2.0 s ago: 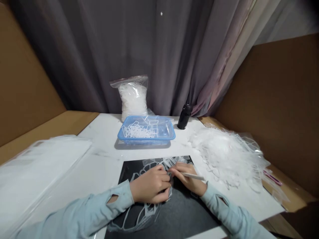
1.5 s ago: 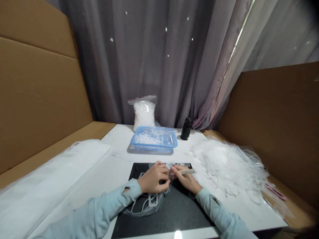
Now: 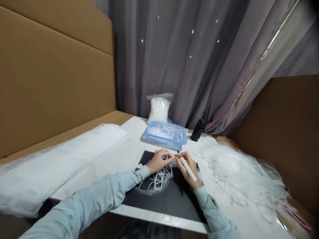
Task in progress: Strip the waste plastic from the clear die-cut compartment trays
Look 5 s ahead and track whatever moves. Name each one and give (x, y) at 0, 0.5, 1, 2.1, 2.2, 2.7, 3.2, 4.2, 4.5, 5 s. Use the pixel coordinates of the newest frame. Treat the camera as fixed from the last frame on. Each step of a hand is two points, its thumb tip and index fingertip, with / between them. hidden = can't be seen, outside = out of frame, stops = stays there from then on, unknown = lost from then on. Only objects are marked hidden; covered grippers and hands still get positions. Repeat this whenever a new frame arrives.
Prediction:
white-handled craft knife: (187, 167) (190, 168) (188, 169) (195, 164) (195, 165) (190, 166) (187, 166) (197, 169) (192, 167) (189, 167)
translucent die-cut plastic lattice: (159, 177) (160, 178) (159, 177) (159, 177) (159, 178) (160, 177) (160, 177) (166, 172) (164, 169) (164, 167)
left hand: (173, 157)/(173, 161) (173, 159)/(171, 162) (173, 158)/(173, 159) (172, 157)/(169, 160) (170, 158)/(168, 159) (167, 175)/(173, 175) (167, 176)/(172, 176) (169, 181)/(172, 183) (167, 182)/(175, 185) (167, 181)/(173, 179)
right hand: (178, 157)/(179, 159) (178, 159)/(181, 159) (176, 160)/(179, 161) (185, 152)/(181, 160) (183, 154)/(181, 156) (177, 168)/(176, 167) (176, 169)/(175, 169) (186, 175)/(180, 176) (179, 174)/(176, 175) (178, 174)/(175, 173)

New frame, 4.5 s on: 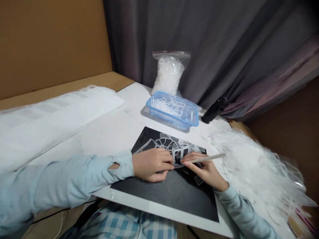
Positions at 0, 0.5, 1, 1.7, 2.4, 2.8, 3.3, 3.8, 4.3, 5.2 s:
white-handled craft knife: (203, 159) (199, 157) (199, 160) (202, 165) (200, 159) (199, 162) (201, 163) (203, 175) (231, 161) (239, 161)
left hand: (167, 170)/(176, 175) (168, 168)/(175, 166) (168, 170)/(173, 169) (169, 171)/(171, 172) (169, 172)/(173, 169) (169, 171)/(174, 169) (168, 170)/(174, 169) (167, 172)/(176, 168) stops
right hand: (185, 164)/(181, 164) (183, 162)/(179, 161) (180, 165)/(176, 161) (184, 166)/(177, 164) (184, 161)/(177, 157) (181, 163)/(176, 158) (184, 163)/(179, 161) (184, 164)/(176, 159) (205, 150)/(201, 144) (215, 145)/(213, 139)

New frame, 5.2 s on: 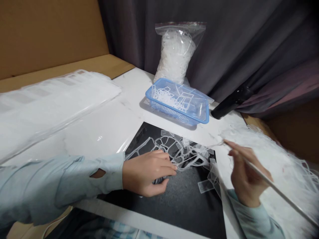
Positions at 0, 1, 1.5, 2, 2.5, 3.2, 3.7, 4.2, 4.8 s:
white-handled craft knife: (269, 183) (219, 182) (219, 190) (218, 187) (216, 189) (208, 192) (223, 185) (251, 169) (243, 157)
translucent die-cut plastic lattice: (170, 156) (168, 162) (168, 162) (170, 164) (168, 166) (168, 166) (167, 166) (169, 164) (168, 166)
left hand: (168, 179)/(180, 177) (174, 173)/(175, 170) (176, 175)/(174, 176) (169, 166)/(168, 169) (167, 161)/(166, 165) (172, 176)/(187, 180) (173, 170)/(178, 171) (172, 166)/(176, 168) (166, 167)/(178, 170)
right hand: (232, 153)/(230, 145) (190, 186)/(179, 184) (185, 195)/(174, 193) (188, 200)/(177, 201) (192, 212)/(183, 218) (182, 210)/(172, 213) (199, 205)/(191, 206) (234, 174)/(228, 175) (236, 156)/(227, 155)

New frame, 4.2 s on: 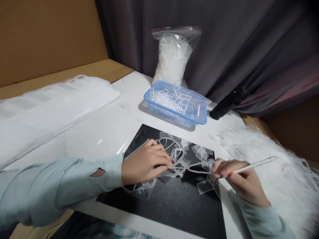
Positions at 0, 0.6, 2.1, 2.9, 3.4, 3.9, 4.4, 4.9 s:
white-handled craft knife: (247, 168) (240, 156) (213, 175) (211, 164) (209, 163) (211, 166) (210, 194) (215, 200)
left hand: (170, 167)/(175, 169) (165, 168)/(177, 171) (166, 192)/(183, 184) (171, 195)/(182, 180) (173, 193)/(181, 180) (173, 174)/(175, 176) (174, 178)/(174, 180) (175, 182)/(177, 176)
right hand: (231, 174)/(225, 175) (233, 156)/(225, 155) (191, 175)/(184, 174) (190, 168)/(187, 171) (189, 167)/(185, 170) (189, 168)/(184, 171) (190, 165)/(196, 170) (183, 175)/(196, 173)

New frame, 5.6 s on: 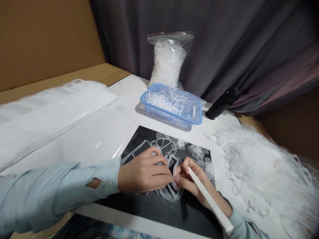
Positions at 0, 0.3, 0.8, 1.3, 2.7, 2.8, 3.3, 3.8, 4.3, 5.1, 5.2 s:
white-handled craft knife: (207, 196) (209, 191) (205, 197) (247, 172) (241, 181) (234, 179) (213, 166) (212, 168) (219, 164) (212, 184) (214, 188)
translucent die-cut plastic lattice: (162, 169) (162, 169) (162, 169) (166, 160) (169, 172) stops
left hand: (169, 178)/(170, 180) (168, 176)/(171, 179) (169, 179)/(169, 181) (163, 188)/(156, 196) (170, 196)/(185, 181) (170, 199)/(187, 180) (169, 201)/(186, 176) (169, 202)/(186, 177) (170, 202)/(186, 176) (172, 180)/(176, 172) (172, 178)/(173, 174)
right hand: (176, 177)/(187, 175) (178, 174)/(189, 173) (176, 177)/(188, 176) (215, 149)/(222, 155) (221, 156)/(195, 167) (205, 155)/(198, 167) (186, 162)/(196, 169) (186, 163)/(196, 171) (193, 162)/(203, 171) (186, 172)/(193, 173) (186, 171)/(194, 173)

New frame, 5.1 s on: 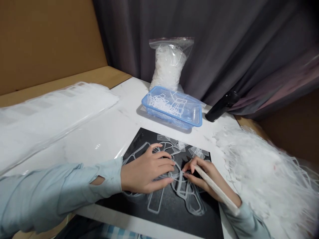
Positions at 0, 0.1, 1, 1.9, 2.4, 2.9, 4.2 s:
white-handled craft knife: (212, 185) (214, 190) (206, 200) (224, 180) (240, 168) (238, 174) (238, 166)
translucent die-cut plastic lattice: (168, 175) (168, 175) (168, 176) (169, 170) (167, 168) (163, 175) (224, 96)
left hand: (173, 182)/(176, 174) (173, 180)/(174, 175) (173, 177)/(168, 178) (166, 167)/(165, 171) (169, 165)/(168, 170) (179, 154)/(176, 155) unknown
right hand: (186, 174)/(194, 175) (187, 173)/(194, 174) (177, 181)/(186, 185) (198, 158)/(209, 162) (216, 148)/(226, 152) (210, 159)/(211, 165) (223, 145)/(217, 156)

